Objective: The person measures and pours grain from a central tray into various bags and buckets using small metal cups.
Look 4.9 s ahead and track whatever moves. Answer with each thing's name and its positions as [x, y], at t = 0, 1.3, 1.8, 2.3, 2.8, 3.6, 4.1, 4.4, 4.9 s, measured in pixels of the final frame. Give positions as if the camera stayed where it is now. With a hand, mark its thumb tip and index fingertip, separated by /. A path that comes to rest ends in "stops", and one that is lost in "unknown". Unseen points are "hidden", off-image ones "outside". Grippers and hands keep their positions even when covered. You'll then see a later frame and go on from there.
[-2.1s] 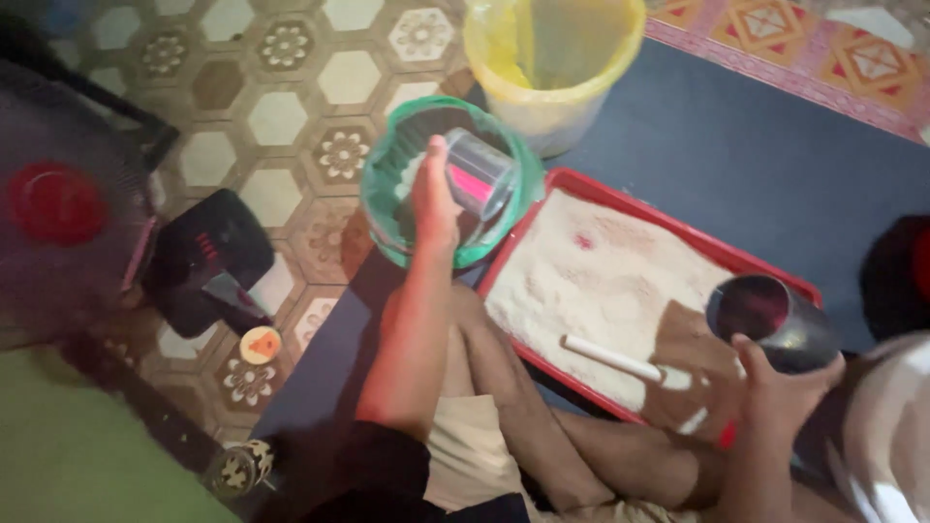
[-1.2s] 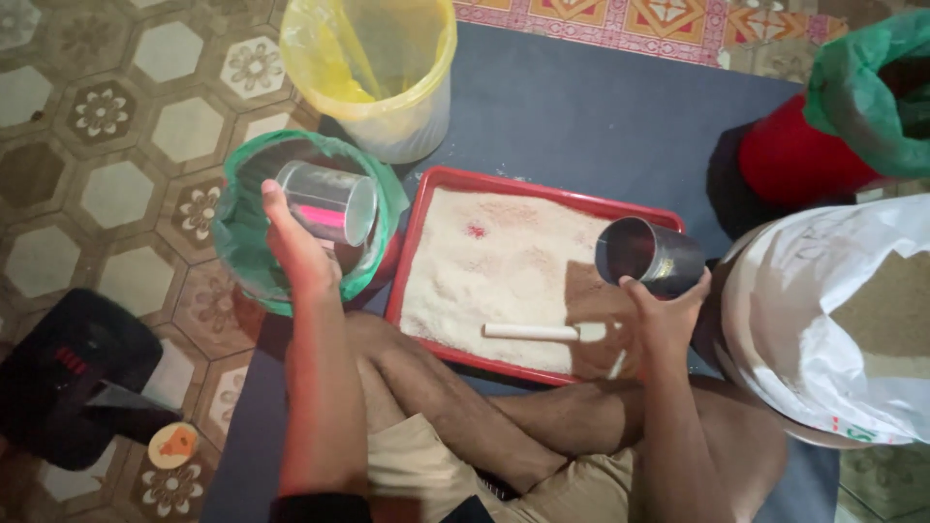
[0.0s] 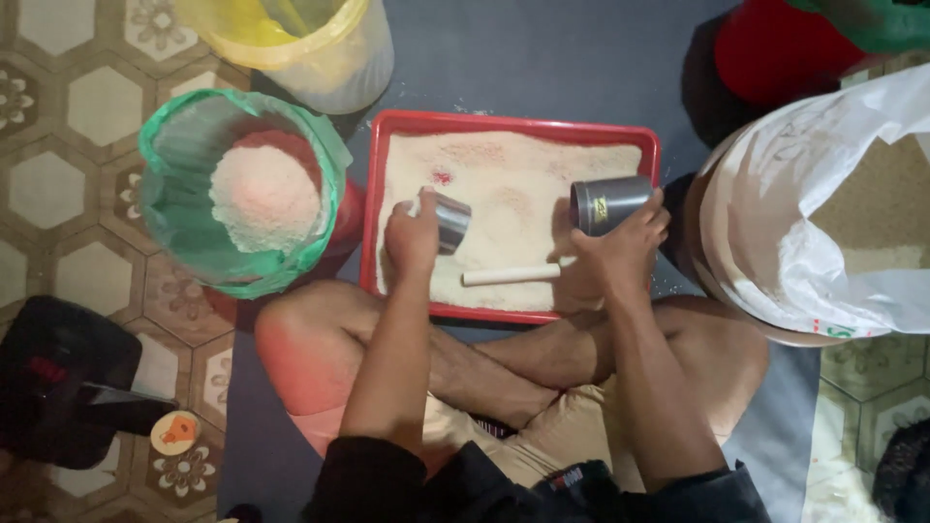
small shiny steel cup: [445, 222] [472, 177] [425, 159] [485, 171] [482, 175] [460, 218] [482, 214] [472, 223] [491, 213]
large dark steel mug: [612, 205] [617, 180] [613, 155] [558, 171] [559, 198] [532, 219] [538, 211] [561, 196] [561, 184]
left hand: [429, 192]/[410, 202] [498, 195]/[443, 173] [464, 174]/[394, 146] [512, 197]/[456, 151] [516, 190]/[453, 161] [492, 235]/[433, 216] [518, 255]/[447, 212] [483, 252]/[478, 238] [498, 276]/[497, 227]
right hand: [575, 238]/[661, 192] [575, 208]/[670, 173] [564, 185]/[653, 150] [530, 214]/[601, 159] [552, 202]/[596, 199] [503, 257]/[577, 204] [540, 218]/[567, 223] [570, 199]/[590, 210] [571, 203]/[608, 203]

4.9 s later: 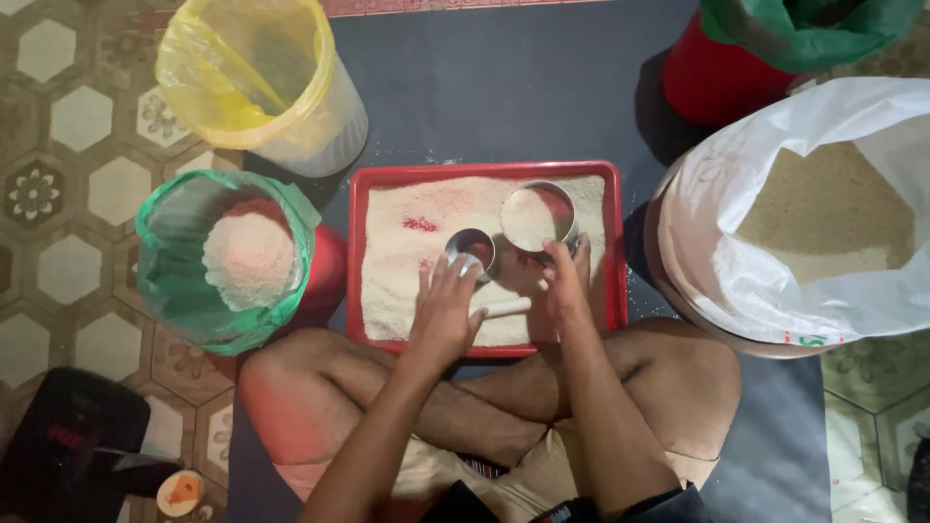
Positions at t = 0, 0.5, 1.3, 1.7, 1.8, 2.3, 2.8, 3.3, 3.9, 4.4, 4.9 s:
large dark steel mug: [539, 219] [527, 220] [529, 215] [531, 211] [531, 210] [529, 208] stops
left hand: [483, 314]/[477, 267] [462, 295]/[456, 261] [441, 281]/[423, 249] [447, 284]/[440, 266] [448, 284]/[442, 269] [451, 286]/[448, 276] [453, 288]/[450, 279] [454, 289]/[451, 281] [463, 295]/[450, 291] stops
right hand: [549, 237]/[589, 232] [528, 243]/[564, 225] [509, 258]/[585, 212] [505, 262]/[586, 203] [503, 262]/[585, 200] [503, 265]/[584, 196] [502, 263]/[583, 193] [504, 266]/[581, 194] [504, 268]/[578, 196] [499, 267]/[575, 197] [506, 267]/[580, 193]

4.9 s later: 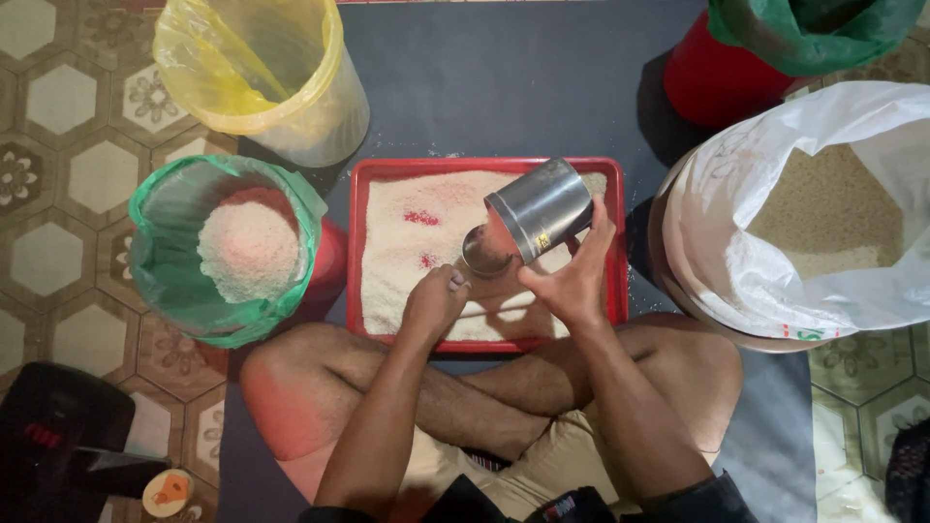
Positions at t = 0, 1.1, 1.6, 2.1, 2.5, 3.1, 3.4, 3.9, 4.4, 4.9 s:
large dark steel mug: [539, 209] [533, 208] [528, 210] [529, 210] [528, 212] [527, 212] [526, 213] [525, 213] [520, 214] [569, 198]
right hand: [520, 266]/[598, 193] [512, 268]/[588, 199] [508, 271]/[584, 198] [512, 271]/[587, 197] [514, 274]/[587, 200] [515, 273]/[585, 199] [517, 272]/[586, 201] [515, 273]/[582, 204] [511, 269]/[572, 210] [539, 243]/[626, 198]

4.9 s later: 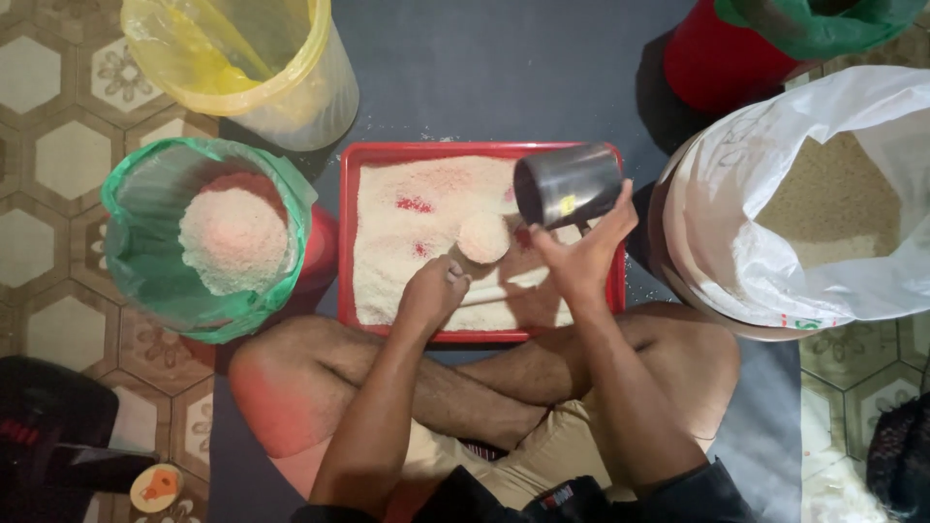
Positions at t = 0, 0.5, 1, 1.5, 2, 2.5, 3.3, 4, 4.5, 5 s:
large dark steel mug: [567, 185] [551, 218] [551, 218] [551, 218] [551, 218] [551, 218] [551, 218] [566, 218] stops
short white plastic pipe: [491, 293] [491, 293] [491, 293] [491, 293] [491, 293] [491, 293] [481, 282] [494, 249] [488, 249] [480, 231]
left hand: [464, 290]/[458, 282] [469, 287]/[460, 278] [466, 288]/[459, 278] [463, 292]/[452, 285] [462, 293]/[452, 285] [462, 290]/[453, 285] [456, 295]/[453, 279] [467, 274]/[472, 248] [459, 267]/[462, 242] [458, 262]/[454, 240]
right hand: [536, 231]/[625, 185] [636, 210]/[614, 225] [678, 239]/[672, 239] [594, 244]/[621, 225] [604, 244]/[619, 242] [637, 236]/[654, 243] [590, 238]/[622, 226] [579, 231]/[590, 217] [588, 232]/[597, 213] [588, 231]/[595, 214]

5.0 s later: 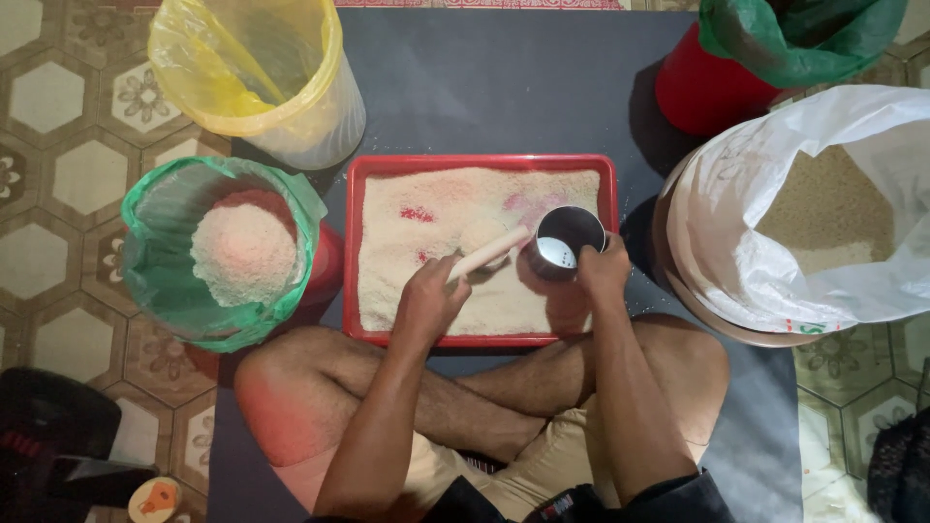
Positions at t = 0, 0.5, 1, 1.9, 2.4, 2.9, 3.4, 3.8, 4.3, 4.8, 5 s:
small shiny steel cup: [485, 245] [485, 245] [485, 245] [485, 245] [487, 253] [474, 248] [253, 248] [246, 251] [237, 254] [232, 258] [226, 259]
large dark steel mug: [567, 241] [569, 240] [570, 242] [572, 242] [567, 246] [564, 244] [546, 254] [541, 248] [533, 248] stops
short white plastic pipe: [487, 253] [477, 241] [456, 232] [497, 280] [498, 311] stops
left hand: [465, 283]/[461, 262] [459, 273]/[453, 251] [447, 265]/[438, 249] [462, 307]/[467, 279] [499, 298]/[461, 240] [499, 274]/[444, 220] [272, 245]/[172, 232] [230, 237]/[167, 237] [215, 248]/[175, 244] [199, 265]/[183, 251] [193, 268]/[191, 262]
right hand: [591, 252]/[597, 235] [593, 250]/[599, 234] [589, 245]/[600, 235] [591, 241]/[601, 235] [592, 246]/[597, 242] [573, 248]/[587, 244] [538, 266]/[566, 239] [548, 256]/[568, 233] [541, 261]/[564, 239] stops

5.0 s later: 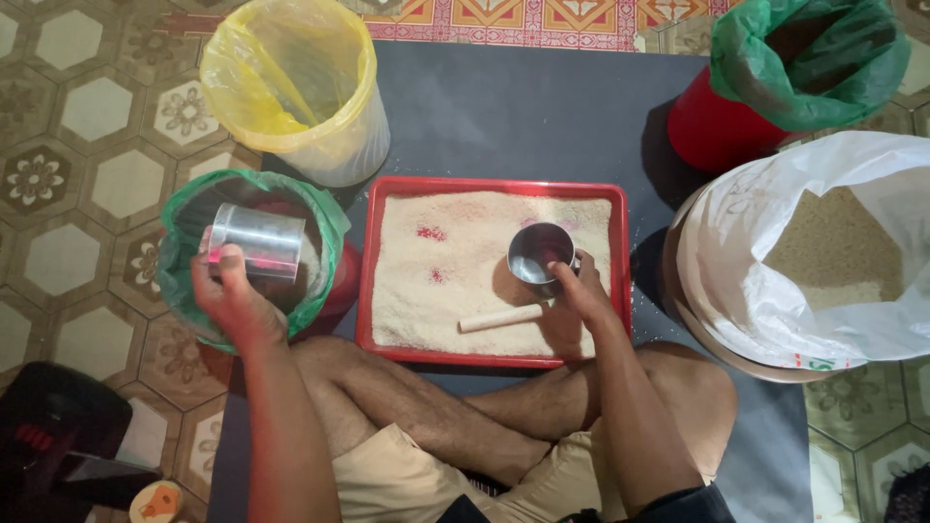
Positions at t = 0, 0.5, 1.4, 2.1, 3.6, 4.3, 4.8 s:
small shiny steel cup: [257, 243] [258, 244] [247, 251] [241, 247] [256, 244] [264, 234] [425, 258]
large dark steel mug: [541, 256] [544, 256] [569, 241] [584, 234] stops
left hand: [230, 244]/[227, 241] [223, 242]/[222, 246] [184, 246]/[203, 238] [166, 254]/[202, 242] [182, 236]/[221, 221] [197, 218]/[229, 216] [403, 237]/[411, 239]
right hand: [549, 265]/[573, 256] [553, 267]/[576, 258] [576, 251]/[603, 243] [590, 244]/[619, 239] [591, 245]/[619, 239] [593, 246]/[619, 242] [583, 249]/[623, 243]

